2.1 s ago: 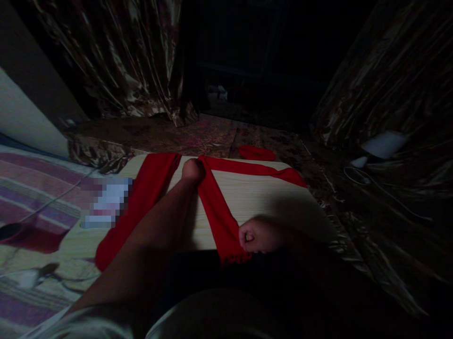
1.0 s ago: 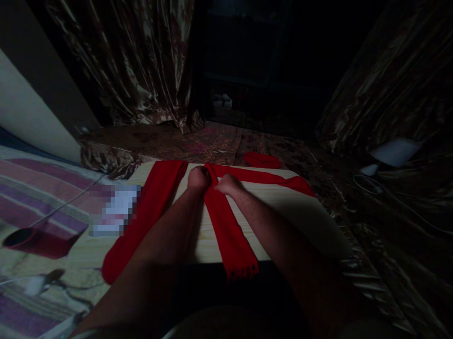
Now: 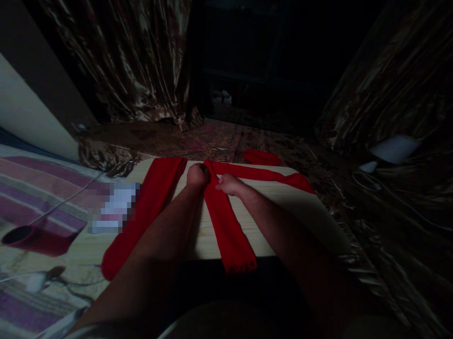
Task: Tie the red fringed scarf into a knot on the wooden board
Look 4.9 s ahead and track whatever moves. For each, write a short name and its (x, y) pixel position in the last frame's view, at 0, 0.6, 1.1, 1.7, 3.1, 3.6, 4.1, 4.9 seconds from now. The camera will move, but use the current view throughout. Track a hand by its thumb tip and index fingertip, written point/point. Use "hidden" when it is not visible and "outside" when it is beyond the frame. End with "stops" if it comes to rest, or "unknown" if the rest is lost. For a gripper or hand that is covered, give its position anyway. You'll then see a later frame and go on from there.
left hand: (206, 169)/(207, 169) (206, 169)/(207, 170) (200, 170)/(187, 163) (208, 169)/(205, 161) (203, 169)/(194, 159) (205, 170)/(195, 156) (206, 167)/(198, 158) (204, 166)/(202, 159)
right hand: (216, 189)/(219, 190) (220, 196)/(220, 184) (251, 180)/(250, 172) (250, 180)/(250, 173) (257, 180)/(259, 173) (258, 180)/(259, 173) (259, 180)/(260, 173) (228, 245)/(235, 239)

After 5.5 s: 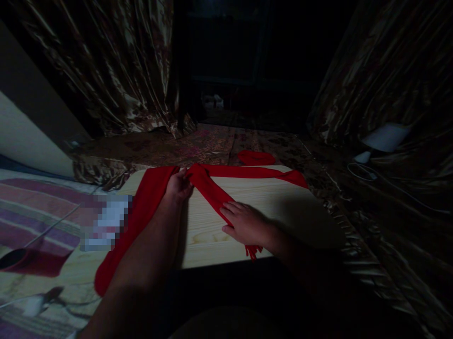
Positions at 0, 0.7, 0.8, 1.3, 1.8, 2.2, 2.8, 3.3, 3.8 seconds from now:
red fringed scarf: (205, 185) (208, 184) (208, 185) (210, 184) (209, 185) (212, 185) (215, 187) (212, 185) (216, 184)
left hand: (189, 170)/(190, 166) (191, 171)/(192, 166) (191, 171)/(192, 166) (191, 171)/(192, 167) (193, 171)/(193, 167) (199, 177)/(199, 170) (211, 180)/(204, 170) (214, 184)/(207, 171) (214, 184)/(207, 172)
right hand: (223, 229)/(219, 211) (247, 226)/(241, 227) (253, 227)/(244, 226) (259, 213)/(256, 213) (230, 239)/(228, 211) (233, 241)/(229, 213) (224, 224)/(221, 202) (216, 198)/(215, 183) (275, 174)/(272, 167)

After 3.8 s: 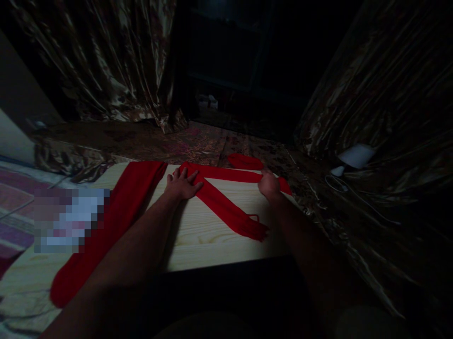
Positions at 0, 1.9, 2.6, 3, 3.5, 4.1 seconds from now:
red fringed scarf: (204, 185) (207, 174) (210, 173) (203, 179) (200, 181) (211, 176)
left hand: (203, 184)/(196, 172) (201, 183)/(195, 171) (199, 181)/(191, 169) (179, 173)/(171, 168) unknown

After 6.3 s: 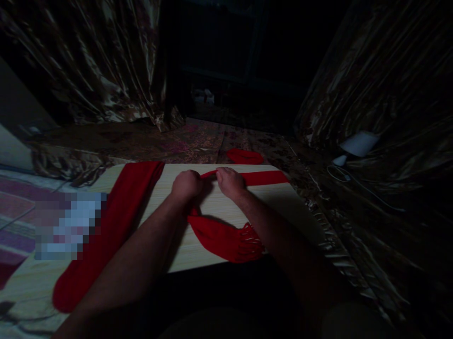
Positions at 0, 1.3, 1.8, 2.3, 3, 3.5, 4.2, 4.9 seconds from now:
red fringed scarf: (210, 175) (200, 189) (202, 179) (201, 187) (197, 186) stops
left hand: (205, 181)/(200, 184) (197, 175)/(194, 176) (192, 168)/(194, 167) unknown
right hand: (218, 173)/(217, 171) (200, 208)/(203, 195) (231, 200)/(225, 197) (237, 224)/(229, 223) (239, 232)/(222, 221) (239, 210)/(234, 202) (249, 184)/(255, 178) (276, 180)/(282, 175)

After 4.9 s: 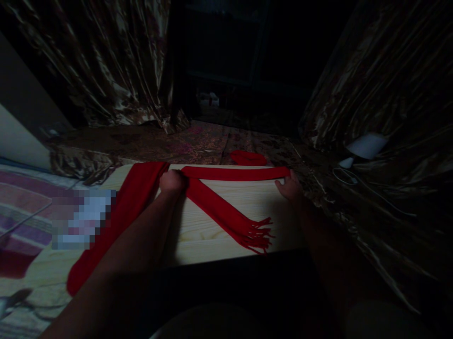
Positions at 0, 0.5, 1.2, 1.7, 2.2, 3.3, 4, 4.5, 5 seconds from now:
red fringed scarf: (200, 186) (209, 175) (215, 175) (218, 175) (221, 174) (223, 172) (229, 173) (265, 190) (224, 195)
left hand: (182, 175)/(180, 176) (183, 178)/(181, 177) (259, 197)/(254, 188) (250, 187)/(246, 169) unknown
right hand: (278, 181)/(285, 176) (287, 168)/(285, 161) (280, 166)/(275, 161) (279, 188)/(264, 181) (262, 204)/(245, 196) (264, 192)/(262, 182) (322, 209)/(316, 211) (328, 257)/(305, 243) (211, 238)/(217, 238)

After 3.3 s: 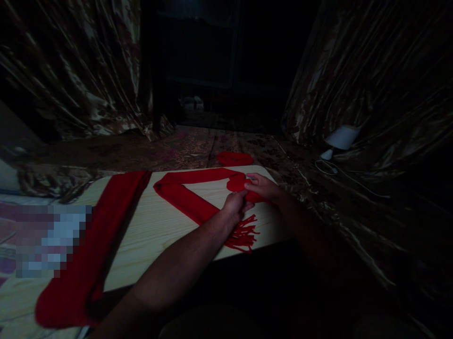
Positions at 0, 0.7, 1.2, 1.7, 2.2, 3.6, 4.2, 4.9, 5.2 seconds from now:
red fringed scarf: (205, 175) (212, 175) (243, 188) (202, 198) (190, 196) (198, 203) (196, 203) (199, 202) (201, 199)
left hand: (248, 191)/(249, 190) (244, 188)/(246, 188) (236, 189)/(240, 186) unknown
right hand: (246, 191)/(244, 181) (302, 200)/(297, 203) (299, 245)/(281, 234) (190, 242)/(197, 242) (189, 210)/(196, 216) (223, 181)/(222, 178) (207, 195)/(208, 187) (216, 189)/(228, 181) (218, 186)/(230, 178)

